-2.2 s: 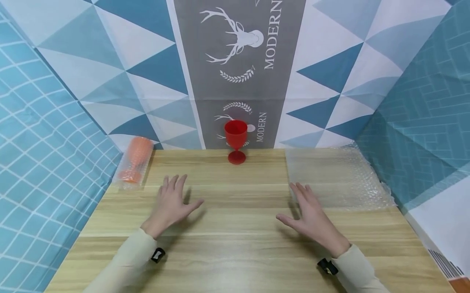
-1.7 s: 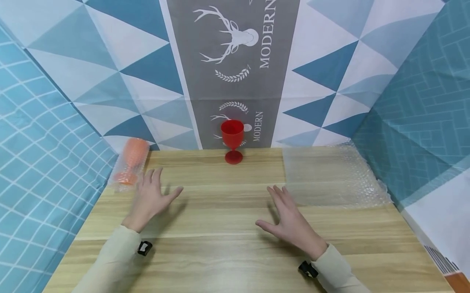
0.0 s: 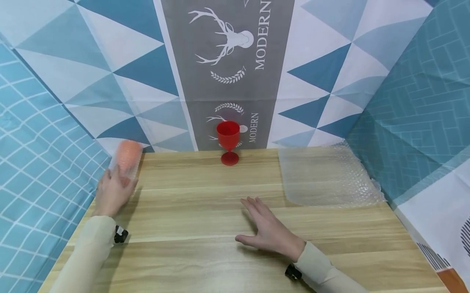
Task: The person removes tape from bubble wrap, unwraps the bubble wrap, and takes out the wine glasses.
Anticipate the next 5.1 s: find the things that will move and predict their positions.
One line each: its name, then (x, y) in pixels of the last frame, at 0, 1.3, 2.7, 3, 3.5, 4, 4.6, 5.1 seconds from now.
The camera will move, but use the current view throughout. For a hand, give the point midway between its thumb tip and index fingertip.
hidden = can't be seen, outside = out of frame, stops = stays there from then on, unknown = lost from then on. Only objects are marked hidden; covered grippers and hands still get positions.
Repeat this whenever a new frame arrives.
orange wine glass: (126, 163) (146, 177) (191, 195) (201, 198) (217, 203) (222, 205) (220, 212) (218, 216)
clear bubble wrap sheet: (124, 166) (145, 180) (191, 200) (200, 203) (217, 208) (221, 212) (218, 218) (217, 222)
left hand: (120, 172) (143, 192) (191, 217) (200, 221) (214, 225) (217, 221) (204, 210) (204, 209)
right hand: (235, 220) (236, 221) (221, 209) (219, 204) (220, 197) (221, 203) (221, 212) (220, 216)

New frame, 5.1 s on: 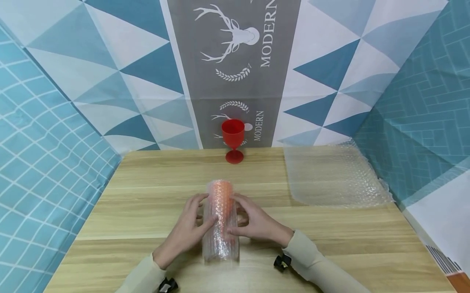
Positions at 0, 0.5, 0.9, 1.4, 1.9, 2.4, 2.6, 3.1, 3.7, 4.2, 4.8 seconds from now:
orange wine glass: (222, 214) (223, 215) (228, 215) (232, 214) (230, 217) (228, 217) (226, 218) (224, 223) (232, 223) (234, 221) (229, 224)
clear bubble wrap sheet: (221, 221) (222, 222) (227, 221) (231, 222) (230, 224) (228, 225) (226, 226) (224, 232) (234, 230) (236, 229) (231, 232)
left hand: (208, 207) (214, 208) (222, 208) (230, 205) (222, 204) (208, 208) (207, 209) (212, 209) (228, 206) (225, 198) (209, 200)
right hand: (224, 214) (226, 215) (232, 214) (230, 209) (229, 212) (228, 213) (226, 214) (226, 219) (236, 214) (233, 215) (230, 218)

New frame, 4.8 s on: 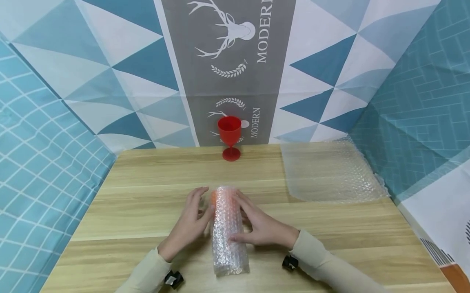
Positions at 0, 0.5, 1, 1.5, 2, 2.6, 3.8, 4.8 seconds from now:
orange wine glass: (227, 221) (218, 225) (220, 225) (224, 222) (223, 223) (223, 223) (220, 224) (218, 227)
clear bubble wrap sheet: (229, 230) (218, 235) (222, 235) (225, 234) (225, 234) (224, 234) (224, 235) (232, 236)
left hand: (206, 198) (208, 205) (217, 208) (225, 207) (225, 207) (223, 208) (218, 211) (212, 213)
right hand: (228, 216) (221, 220) (226, 212) (228, 194) (228, 196) (231, 198) (241, 200) (251, 205)

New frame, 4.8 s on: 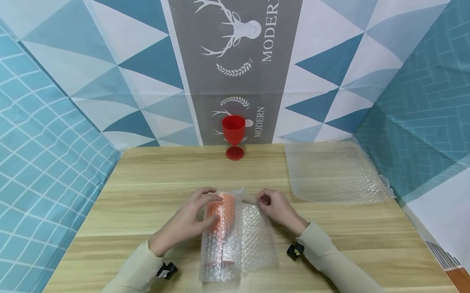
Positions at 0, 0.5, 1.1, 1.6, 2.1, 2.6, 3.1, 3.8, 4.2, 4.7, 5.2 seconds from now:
left hand: (216, 211) (222, 214) (233, 215) (235, 215) (231, 214) (226, 214) stops
right hand: (254, 205) (255, 199) (244, 185) (237, 190) (240, 193) (245, 190) (247, 190) (234, 193) stops

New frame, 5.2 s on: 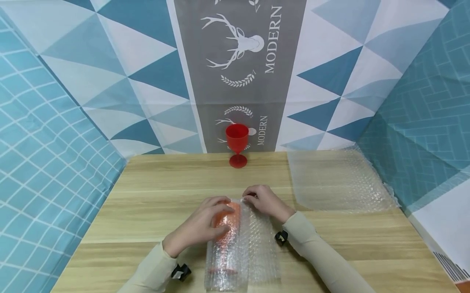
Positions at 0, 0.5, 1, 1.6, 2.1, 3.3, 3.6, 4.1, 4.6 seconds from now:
left hand: (227, 222) (225, 223) (226, 223) (224, 223) (224, 222) (226, 221) (224, 220) (225, 223) (214, 213)
right hand: (239, 200) (241, 198) (236, 201) (236, 202) (234, 201) (235, 202) (232, 200) (232, 194) (235, 191)

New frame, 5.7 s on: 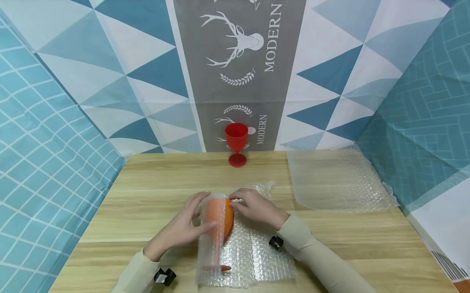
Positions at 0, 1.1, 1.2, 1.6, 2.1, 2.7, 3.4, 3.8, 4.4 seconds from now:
clear bubble wrap sheet: (242, 237) (237, 236) (238, 236) (231, 234) (223, 235) stops
left hand: (208, 209) (201, 208) (198, 207) (175, 202) (173, 219) (182, 228) (187, 230) (186, 230) (187, 234)
right hand: (224, 205) (225, 207) (226, 207) (228, 207) (229, 207) (229, 211) (241, 213) (241, 214) unknown

